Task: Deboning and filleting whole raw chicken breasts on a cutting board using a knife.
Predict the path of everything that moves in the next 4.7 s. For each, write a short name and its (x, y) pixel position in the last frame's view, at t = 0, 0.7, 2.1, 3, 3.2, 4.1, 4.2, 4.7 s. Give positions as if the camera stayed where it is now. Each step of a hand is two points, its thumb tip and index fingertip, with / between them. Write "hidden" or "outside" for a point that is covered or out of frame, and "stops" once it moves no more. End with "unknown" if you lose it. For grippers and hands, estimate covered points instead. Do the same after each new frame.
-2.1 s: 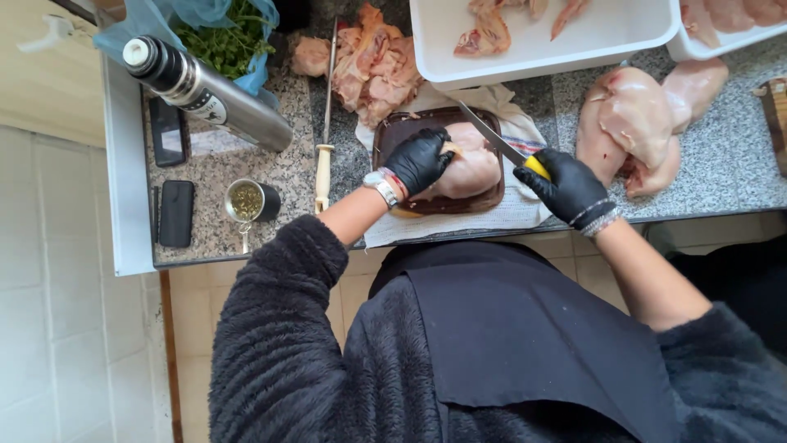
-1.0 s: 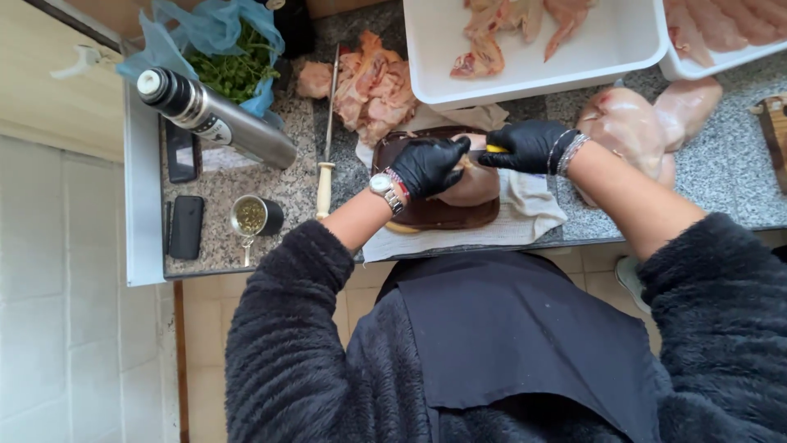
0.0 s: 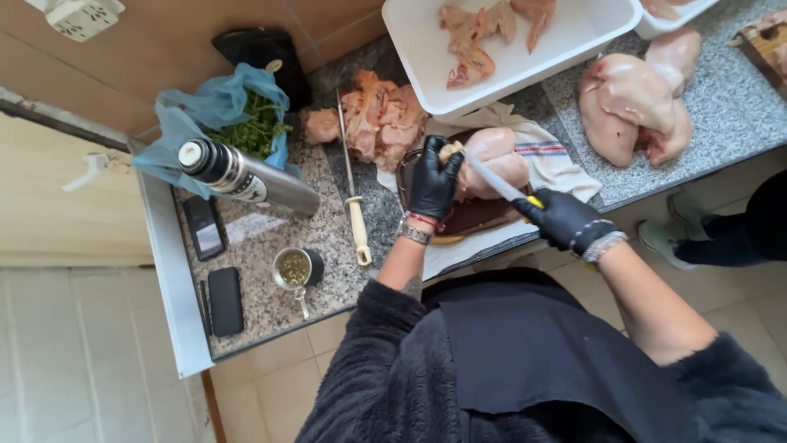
yellow-handled knife: (516, 197) (516, 195) (475, 140) (468, 112) (479, 137) (533, 116) (550, 127) (513, 195)
whole raw chicken breast: (489, 164) (477, 175) (496, 137) (474, 138) (479, 139) (488, 144) (489, 143) (479, 143)
strip of chicken skin: (450, 151) hidden hidden (441, 187) (449, 195) (475, 218) (474, 220) (481, 222)
left hand: (461, 152)/(450, 146) (465, 180)/(440, 147) (482, 186)/(473, 177) (457, 202)/(424, 163) (463, 173)/(434, 146) (488, 200)/(476, 197) (481, 194)/(479, 194) (485, 200)/(473, 204)
right hand: (512, 203)/(528, 219) (508, 225)/(522, 206) (475, 144)/(489, 133) (456, 143)/(477, 135) (469, 165)/(487, 150) (508, 147)/(530, 141) (526, 156)/(550, 143) (521, 209)/(534, 194)

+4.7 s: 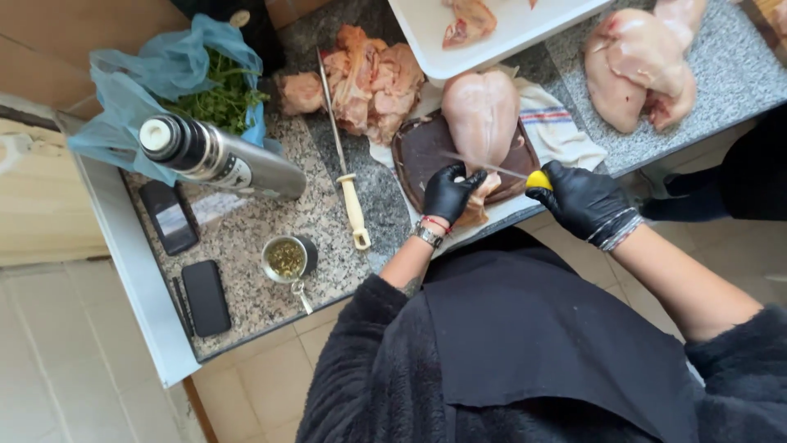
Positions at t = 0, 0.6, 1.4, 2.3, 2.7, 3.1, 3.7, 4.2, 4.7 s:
yellow-handled knife: (523, 177) (507, 171) (549, 192) (523, 199) (573, 160) (607, 125) (599, 95) (547, 96) (539, 69)
whole raw chicken breast: (481, 117) (481, 117) (481, 117) (481, 117) (481, 117) (510, 120) (508, 129) (506, 133) (511, 136)
strip of chicken skin: (478, 201) (482, 196) (437, 161) (401, 154) hidden hidden hidden hidden hidden
left hand: (483, 176)/(469, 181) (483, 183)/(472, 187) (431, 162)/(423, 159) (399, 132)/(399, 135) (392, 56)/(376, 36) (534, 125)/(534, 55) (493, 132)/(452, 122) (481, 114)/(473, 106) (474, 120)/(468, 126)
right hand: (533, 194)/(545, 175) (515, 184)/(534, 172) (563, 188)/(569, 212) (532, 206)/(547, 220) (576, 182)/(576, 184) (608, 156)/(602, 150) (613, 122)/(601, 118) (560, 124)/(563, 109) (570, 72)/(569, 56)

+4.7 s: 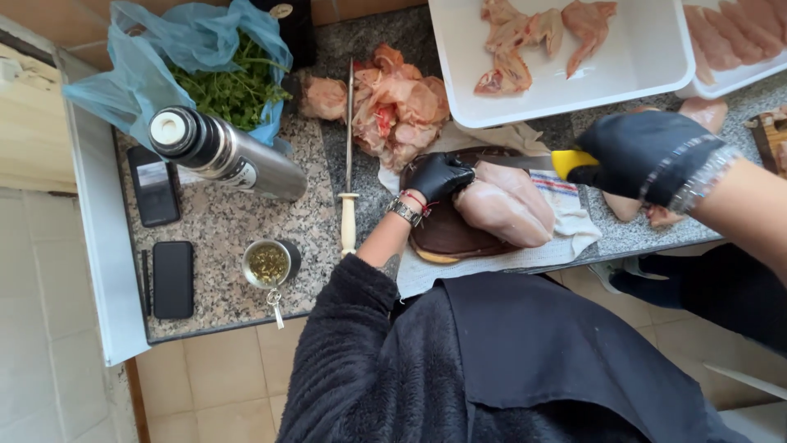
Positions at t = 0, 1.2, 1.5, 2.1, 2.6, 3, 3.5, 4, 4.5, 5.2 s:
yellow-handled knife: (548, 162) (516, 188) (537, 192) (524, 219) (488, 174) (490, 254) (489, 269) (480, 280) (498, 277) (483, 280)
whole raw chicken breast: (504, 204) (508, 201) (508, 201) (488, 207) (470, 189) (478, 179) stops
left hand: (472, 174)/(464, 176) (452, 123)/(451, 121) (391, 102)/(398, 94) (449, 201)/(457, 180) (442, 215)/(440, 208) (426, 220)/(419, 207) (443, 220)/(435, 214) (422, 209)/(412, 204) (452, 220)/(444, 209) (416, 208)/(409, 202)
right hand: (576, 177)/(579, 159) (539, 194)/(551, 187) (571, 213)/(563, 194) (510, 249)/(519, 231) (491, 199)/(510, 180) (494, 288)/(509, 265) (500, 307)/(502, 273) (497, 311)/(491, 278) (509, 311)/(514, 279) (501, 316)/(494, 285)

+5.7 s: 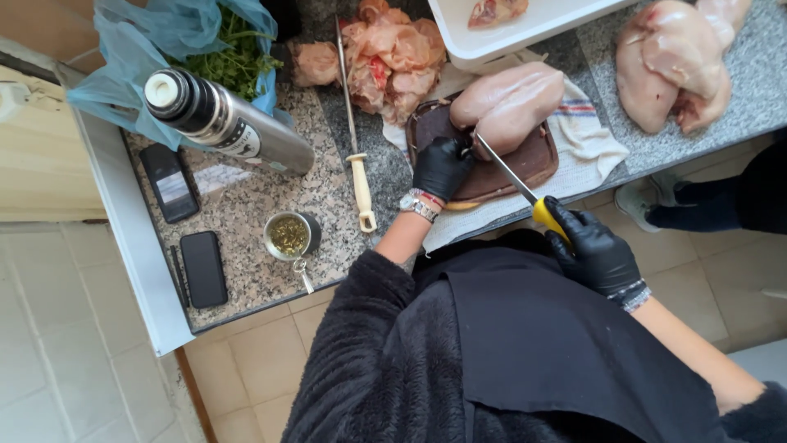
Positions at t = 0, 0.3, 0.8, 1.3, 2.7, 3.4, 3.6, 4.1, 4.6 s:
yellow-handled knife: (532, 199) (524, 197) (537, 209) (569, 178) (572, 112) outside outside outside outside
honing steel with cream handle: (353, 133) (353, 133) (353, 133) (353, 133) (353, 128) (546, 73) (572, 49) (639, 35) (567, 40)
left hand: (475, 152)/(469, 145) (471, 152)/(462, 152) (433, 82)/(428, 82) (382, 36)/(384, 27) (370, 157)/(360, 162) (495, 174)/(479, 157) (515, 138)/(499, 121) (553, 138)/(537, 116) (516, 129)/(498, 103)
right hand: (551, 236)/(549, 198) (544, 238)/(537, 200) (555, 245)/(553, 206) (585, 211)/(598, 176) (581, 141)/(576, 125) outside (673, 11)/outside outside outside

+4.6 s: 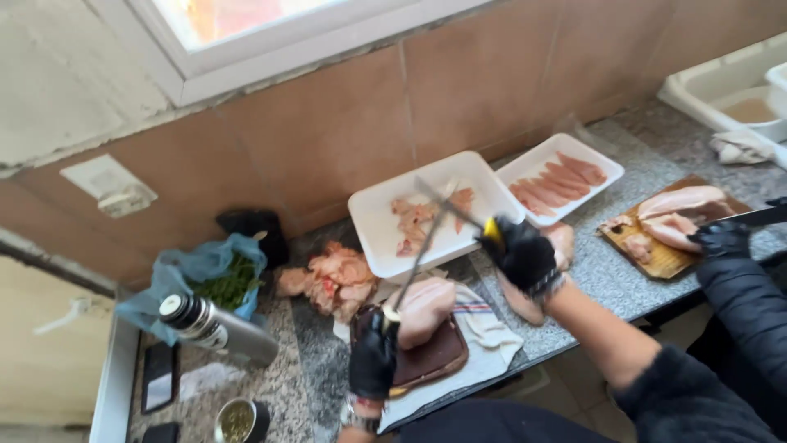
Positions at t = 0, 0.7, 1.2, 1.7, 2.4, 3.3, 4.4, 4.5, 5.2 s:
yellow-handled knife: (481, 226) (487, 220) (493, 247) (480, 289) (482, 245) (436, 320) (469, 224) (458, 278) (476, 295)
honing steel with cream handle: (412, 274) (435, 265) (426, 283) (418, 270) (403, 265) (391, 267) (420, 258) (417, 260) (409, 262)
left hand: (395, 326)/(386, 311) (411, 322)/(405, 309) (404, 334)/(401, 326) (401, 333)/(397, 326) (384, 325)/(370, 314) (374, 325)/(364, 311) (401, 313)/(391, 303) (399, 312)/(389, 303) (396, 324)/(385, 313)
right hand: (477, 244)/(490, 231) (481, 276)/(481, 285) (487, 266)/(500, 253) (479, 301)/(483, 292) (483, 255)/(495, 248) (444, 320)/(443, 318) (480, 222)/(466, 247) (472, 274)/(466, 296) (483, 299)/(496, 296)

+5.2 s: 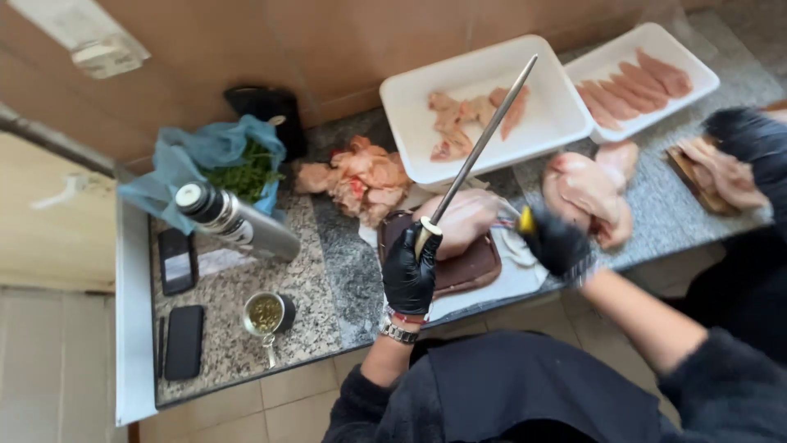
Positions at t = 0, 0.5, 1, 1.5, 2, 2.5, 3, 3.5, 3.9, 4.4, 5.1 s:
yellow-handled knife: (518, 218) (515, 198) (514, 118) (503, 166) (456, 244) (466, 254) (483, 223) (504, 233) (516, 228) (542, 226) (508, 242)
whole raw chicken breast: (459, 220) (459, 220) (459, 220) (459, 220) (459, 220) (459, 220) (459, 220) (459, 220) (459, 220) (457, 217) (443, 233)
honing steel with cream handle: (461, 176) (465, 194) (431, 198) (440, 209) (371, 207) (408, 196) (417, 213) (350, 238) (344, 236) stops
left hand: (436, 245)/(423, 231) (433, 252)/(422, 237) (410, 260)/(396, 248) (413, 270)/(402, 257) (365, 265)/(354, 256) (390, 263)/(381, 250) (404, 266)/(405, 260) (353, 276)/(344, 272) (356, 267)/(342, 264) (469, 216)/(471, 191) (426, 219)/(411, 204)
right hand: (526, 222)/(540, 220) (523, 203)/(515, 216) (502, 142)/(526, 124) (514, 168)/(504, 190) (458, 253)/(461, 242) (474, 261)/(479, 246) (474, 230)/(479, 235) (515, 235)/(506, 249) (509, 251)/(515, 246) (537, 255)/(540, 243) (529, 275)/(515, 239)

